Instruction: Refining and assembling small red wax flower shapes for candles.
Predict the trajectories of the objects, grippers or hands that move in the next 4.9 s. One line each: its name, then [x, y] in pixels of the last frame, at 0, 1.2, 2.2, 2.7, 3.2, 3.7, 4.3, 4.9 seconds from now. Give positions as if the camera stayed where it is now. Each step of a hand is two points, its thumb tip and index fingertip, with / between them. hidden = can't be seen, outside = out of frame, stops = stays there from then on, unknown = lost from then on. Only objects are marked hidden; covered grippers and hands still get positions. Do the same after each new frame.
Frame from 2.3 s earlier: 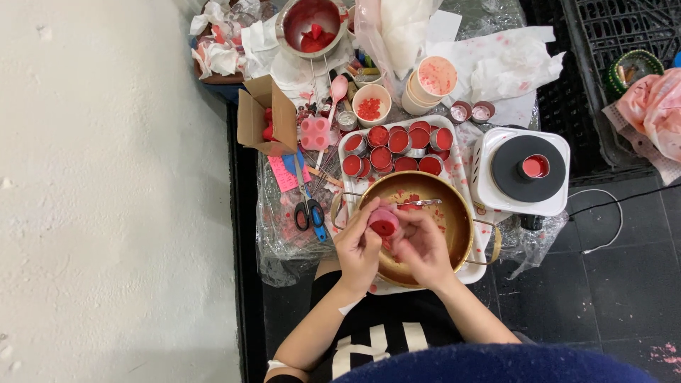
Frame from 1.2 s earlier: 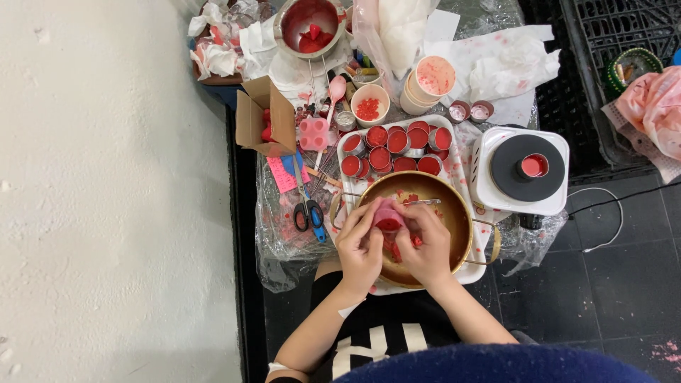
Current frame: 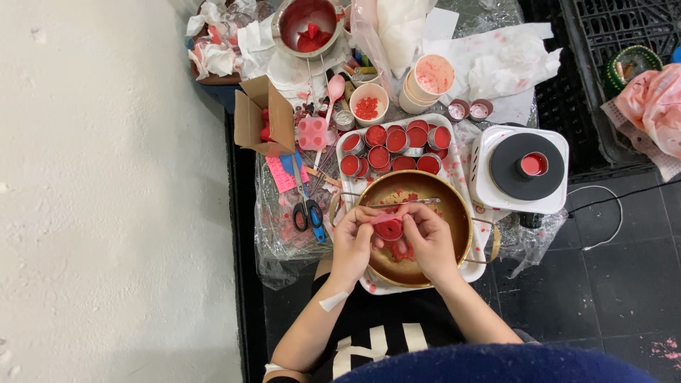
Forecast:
pink silicone mold cup: [385, 221] [386, 232] [375, 201] [329, 200] [286, 205] [288, 208] [282, 209] [282, 209]
red wax strawberry: [389, 229] [390, 249] [385, 217] [405, 212] [415, 217] [409, 202] [409, 208] [403, 212]
left hand: [370, 224]/[376, 222] [379, 236]/[383, 240] [366, 200]/[364, 194] [321, 196]/[324, 185] [292, 207]/[284, 194] [302, 207]/[291, 191] [408, 233]/[403, 196] [401, 227]/[398, 201]
right hand: [404, 217]/[397, 216] [390, 231]/[399, 232] [395, 197]/[387, 198] [416, 194]/[392, 195] [428, 197]/[399, 188] [425, 196]/[412, 180] [414, 206]/[413, 190] [411, 211]/[411, 196]

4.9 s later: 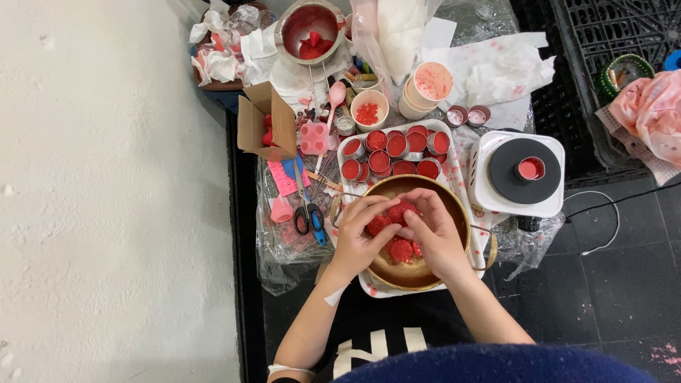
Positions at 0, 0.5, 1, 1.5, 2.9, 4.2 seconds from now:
red wax strawberry: [401, 213] [394, 211] [384, 210] [385, 214] [372, 205] [384, 213]
thin metal carving tool: hidden hidden hidden hidden [436, 213] [424, 223]
left hand: [399, 228]/[396, 202] [393, 224]/[391, 199] [368, 209]/[376, 192] [377, 219]/[385, 199] [365, 209]/[369, 189] [381, 225]/[381, 197]
right hand: [409, 213]/[408, 197] [414, 210]/[410, 198] [397, 224]/[403, 203] [424, 209]/[414, 195] [441, 218]/[444, 211] [425, 222]/[425, 217]

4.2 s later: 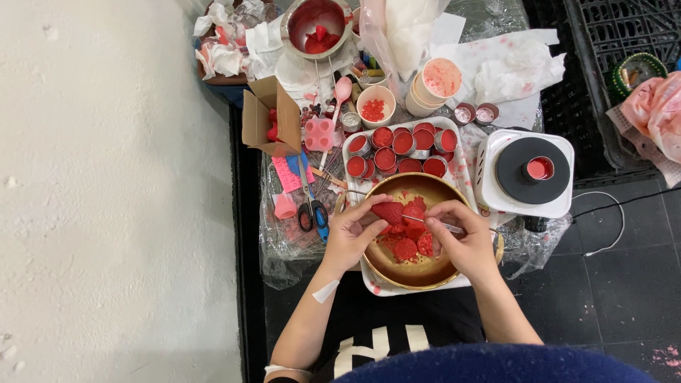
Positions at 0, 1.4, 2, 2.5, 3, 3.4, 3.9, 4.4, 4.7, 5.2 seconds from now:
red wax strawberry: [388, 212] [370, 211] [371, 210] [352, 203] [349, 201] [355, 202] [358, 200] [359, 202] [368, 206] [360, 201]
thin metal carving tool: [429, 222] [405, 230] [402, 231] [394, 219] [384, 220] [390, 225] [396, 221] [402, 224] [404, 225] [397, 214]
left hand: [385, 224]/[386, 196] [356, 191]/[369, 207] [361, 190]/[372, 209] [337, 186]/[351, 197] [330, 183]/[349, 197] [354, 200]/[360, 193] [355, 197]/[364, 193] [350, 200]/[365, 193] [364, 203]/[375, 199] [361, 203]/[366, 191]
right hand: [430, 222]/[429, 216] [399, 229]/[402, 226] [396, 231]/[402, 232] [398, 223]/[402, 217] [392, 236]/[393, 220] [404, 230]/[399, 234] [409, 232]/[406, 224] [412, 232]/[412, 222] [411, 231]/[406, 242] [407, 223]/[405, 212]

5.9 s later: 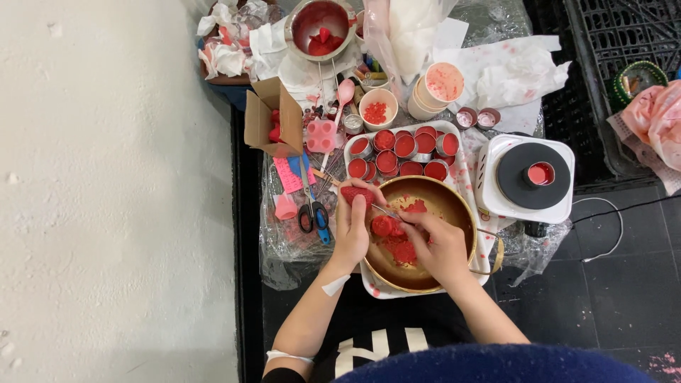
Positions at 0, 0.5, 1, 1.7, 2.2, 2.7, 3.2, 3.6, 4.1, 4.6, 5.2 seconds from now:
red wax strawberry: [356, 197] [356, 192] [363, 199] [375, 214] [386, 221] [393, 222] [381, 219] [383, 224] [368, 211] [371, 216] [364, 212]
thin metal carving tool: [396, 217] [389, 218] [391, 233] [399, 231] hidden hidden hidden [401, 233] [397, 226] [395, 229] [390, 228]
left hand: [360, 195]/[368, 188] [360, 192]/[368, 186] [364, 198]/[375, 195] [381, 217]/[384, 206] [400, 229]/[395, 211] [399, 228]/[401, 212] [388, 221]/[391, 212] [384, 220]/[390, 220] [363, 205]/[374, 203] [371, 211]/[380, 211] [362, 208]/[374, 202]
right hand: [404, 225]/[404, 214] [399, 237]/[395, 224] [406, 235]/[395, 245] [405, 227]/[397, 235] [400, 235]/[391, 222] [402, 239]/[400, 208] [399, 236]/[402, 224] [400, 238]/[396, 234] [403, 232]/[404, 223] [406, 232]/[400, 232] [401, 235]/[394, 234]

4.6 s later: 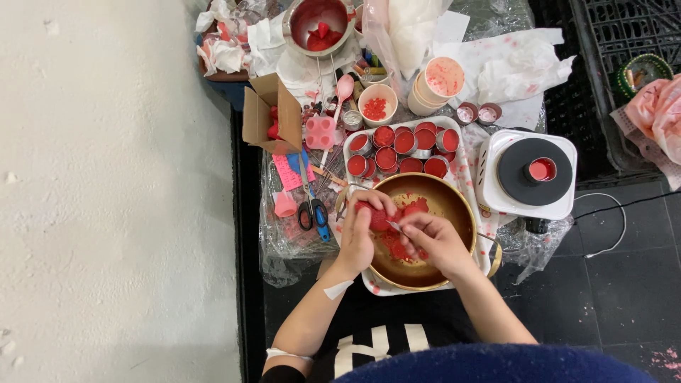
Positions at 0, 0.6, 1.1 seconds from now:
left hand: [370, 209]/[380, 208] [362, 206]/[374, 200] [369, 206]/[365, 177]

